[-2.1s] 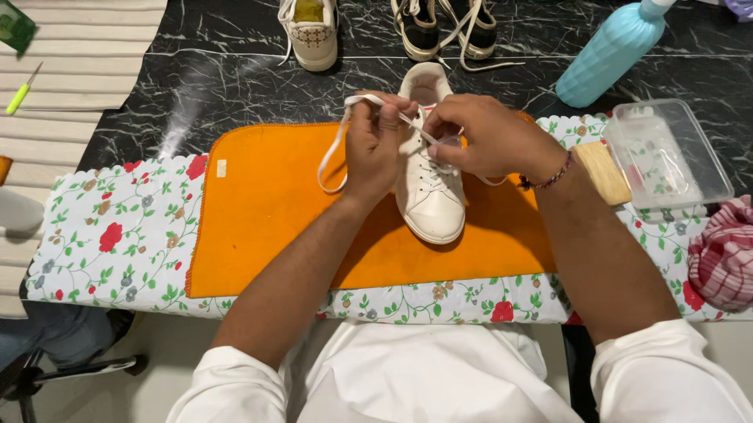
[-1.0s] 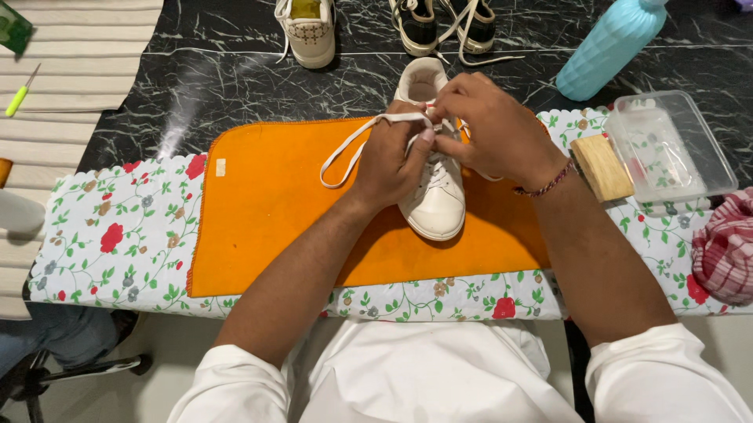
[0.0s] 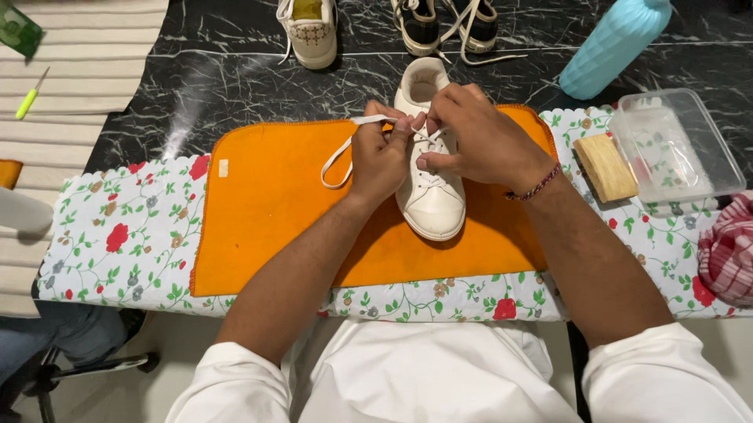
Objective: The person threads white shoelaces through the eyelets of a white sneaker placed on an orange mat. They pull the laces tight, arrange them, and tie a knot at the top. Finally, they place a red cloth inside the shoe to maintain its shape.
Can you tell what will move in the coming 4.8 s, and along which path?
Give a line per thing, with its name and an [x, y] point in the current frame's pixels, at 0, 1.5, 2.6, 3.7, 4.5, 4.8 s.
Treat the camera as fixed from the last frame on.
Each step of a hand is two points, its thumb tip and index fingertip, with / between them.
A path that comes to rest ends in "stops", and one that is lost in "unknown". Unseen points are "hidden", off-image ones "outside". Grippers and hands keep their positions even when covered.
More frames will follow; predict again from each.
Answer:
white shoelace: [412, 129] [415, 124] [459, 141] [438, 146] [454, 174] [429, 146]
left hand: [396, 114]/[398, 122] [421, 130]/[416, 113] [424, 134]/[420, 136] [426, 128]/[423, 130] [443, 155]/[441, 147] [391, 110]/[392, 106]
right hand: [424, 162]/[435, 138] [430, 109]/[423, 119] [496, 72]/[515, 113] [458, 163]/[456, 146] [496, 211]/[484, 197] [463, 174]/[454, 158]

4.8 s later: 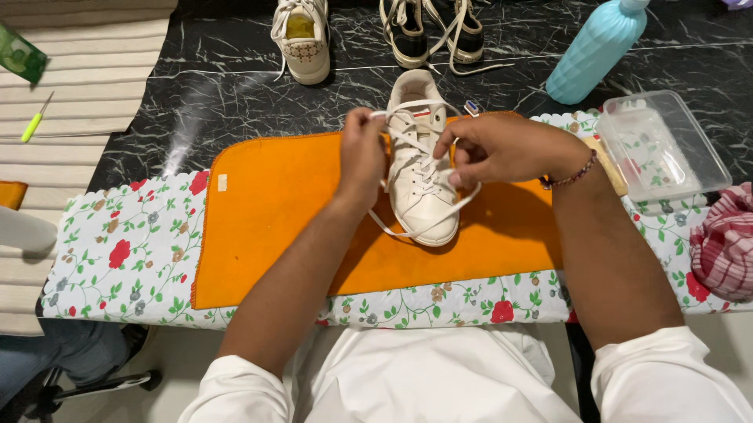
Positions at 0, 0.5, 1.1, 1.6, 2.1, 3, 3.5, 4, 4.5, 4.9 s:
white shoelace: [421, 155] [422, 155] [434, 159] [435, 160] [436, 158] [406, 139] [430, 145] [415, 138] [403, 139] [413, 149]
left hand: [383, 121]/[384, 118] [383, 125]/[387, 109] [426, 148]/[429, 141] [428, 148]/[431, 140] [429, 149]/[435, 138] [333, 107]/[337, 102] [425, 154]/[435, 146] [396, 116]/[399, 123] [332, 100]/[292, 85] [372, 114]/[312, 95]
right hand: [455, 181]/[446, 165] [450, 140]/[452, 137] [452, 146]/[450, 142] [450, 146]/[454, 142] [448, 148]/[447, 142] [427, 143]/[427, 138] [422, 128]/[418, 123] [437, 144]/[428, 141] [437, 127]/[439, 129] [437, 125]/[438, 125]

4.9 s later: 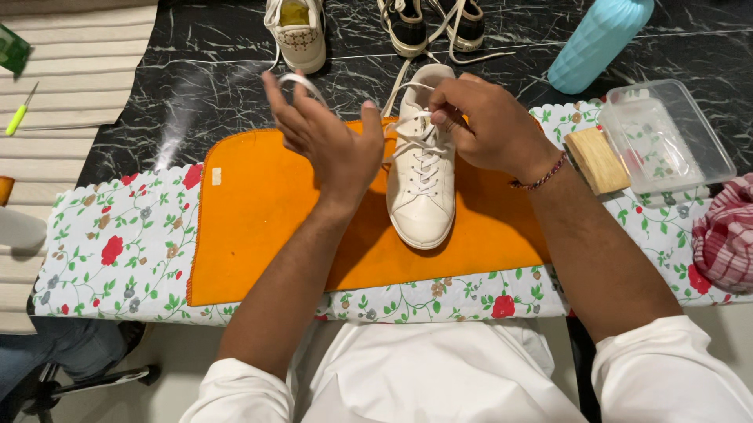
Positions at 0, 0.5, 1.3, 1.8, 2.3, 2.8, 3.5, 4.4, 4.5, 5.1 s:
white shoelace: [412, 141] [423, 152] [406, 141] [408, 146] [422, 150] [414, 146] [419, 142] [422, 139] [423, 137] [405, 147]
left hand: [370, 104]/[307, 84] [435, 132]/[418, 114] [316, 91]/[324, 107] [364, 122]/[377, 103] [412, 132]/[402, 138] [401, 132]/[393, 132] [407, 141]/[399, 140] [411, 142]/[422, 144] [409, 141]/[424, 140] [306, 89]/[298, 72]
right hand: [436, 116]/[438, 115] [424, 125]/[431, 126] [447, 131]/[436, 135] [434, 143]/[434, 140] [430, 138]/[435, 135] [426, 159]/[436, 139] [432, 115]/[438, 102] [403, 141]/[394, 120] [413, 131]/[410, 128] [475, 91]/[465, 102]

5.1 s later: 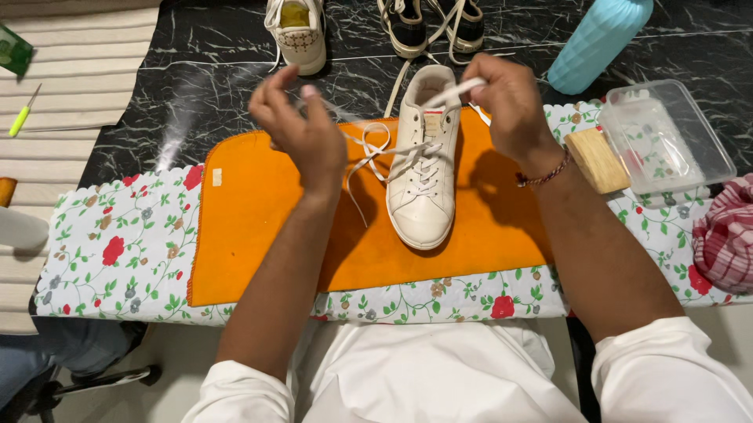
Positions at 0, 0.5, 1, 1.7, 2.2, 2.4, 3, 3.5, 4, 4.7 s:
white shoelace: [406, 148] [423, 155] [421, 157] [419, 144] [424, 155] [424, 156] [409, 145] [412, 146] [431, 147] [434, 134]
left hand: [308, 90]/[299, 73] [406, 119]/[406, 117] [406, 128]/[402, 130] [424, 154]/[410, 142] [399, 121]/[392, 129] [395, 119]/[392, 129] [353, 93]/[363, 116] [304, 84]/[297, 57] [415, 141]/[401, 154] [357, 94]/[356, 91]
right hand: [476, 92]/[466, 103] [431, 101]/[429, 116] [429, 141]/[434, 138] [432, 124]/[437, 125] [433, 123]/[428, 123] [433, 123]/[428, 125] [424, 123]/[429, 135] [455, 80]/[448, 83] [497, 76]/[488, 77] [479, 69]/[469, 92]

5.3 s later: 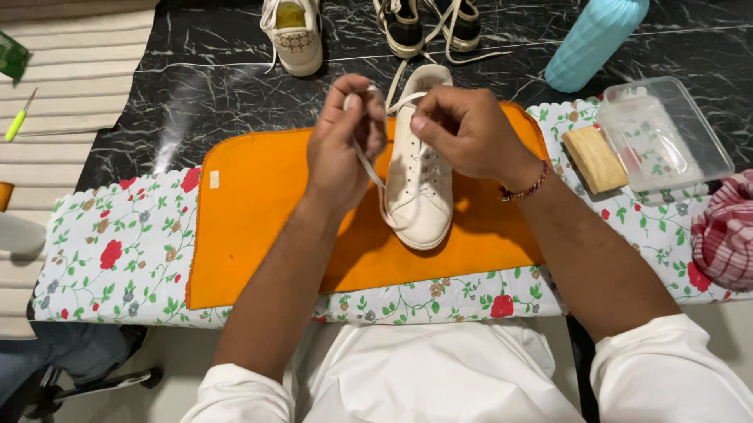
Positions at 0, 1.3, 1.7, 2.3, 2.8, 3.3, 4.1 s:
white shoelace: [414, 159] [416, 148] [417, 153] [416, 156] [416, 158] [425, 153] [412, 143]
left hand: [361, 97]/[368, 87] [420, 135]/[400, 119] [405, 144]/[412, 134] [411, 146]/[412, 141] [418, 154]/[407, 145] [427, 145]/[425, 121] [399, 122]/[415, 96]
right hand: [411, 122]/[419, 130] [413, 122]/[416, 129] [422, 128]/[424, 127] [421, 140]/[424, 137] [417, 143]/[417, 141] [433, 115]/[436, 119] [409, 127]/[415, 138]

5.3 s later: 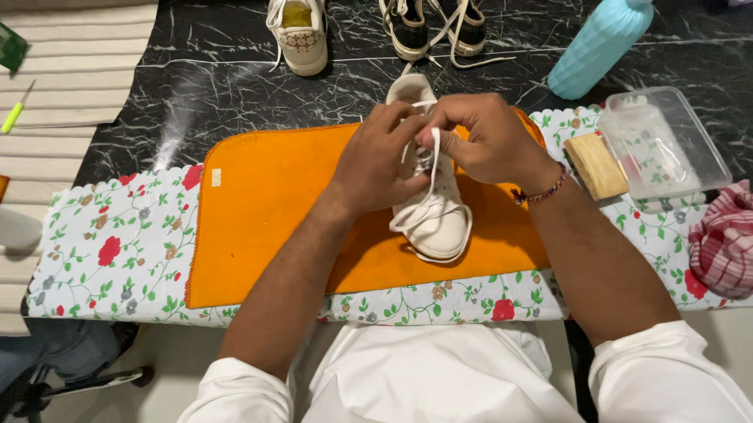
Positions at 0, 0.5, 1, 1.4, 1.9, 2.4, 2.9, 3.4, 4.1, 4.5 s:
white shoelace: [434, 159] [421, 159] [423, 167] [419, 165] [418, 165] [418, 165] [417, 163] [405, 159] [416, 158] [435, 134]
left hand: [429, 175]/[428, 127] [410, 124]/[398, 136] [416, 133]/[427, 116] [408, 125]/[417, 135] [400, 141]/[411, 133] [395, 140]/[409, 129] [387, 137]/[404, 132] [378, 108]/[380, 126] [335, 156]/[389, 133] [437, 171]/[455, 120]
right hand: [414, 133]/[423, 143] [436, 144]/[435, 134] [450, 154]/[454, 161] [427, 132]/[424, 116] [425, 138]/[427, 125] [416, 115]/[426, 121] [426, 109]/[437, 120] [428, 116]/[433, 113] [465, 132]/[478, 149] [465, 125]/[472, 150]

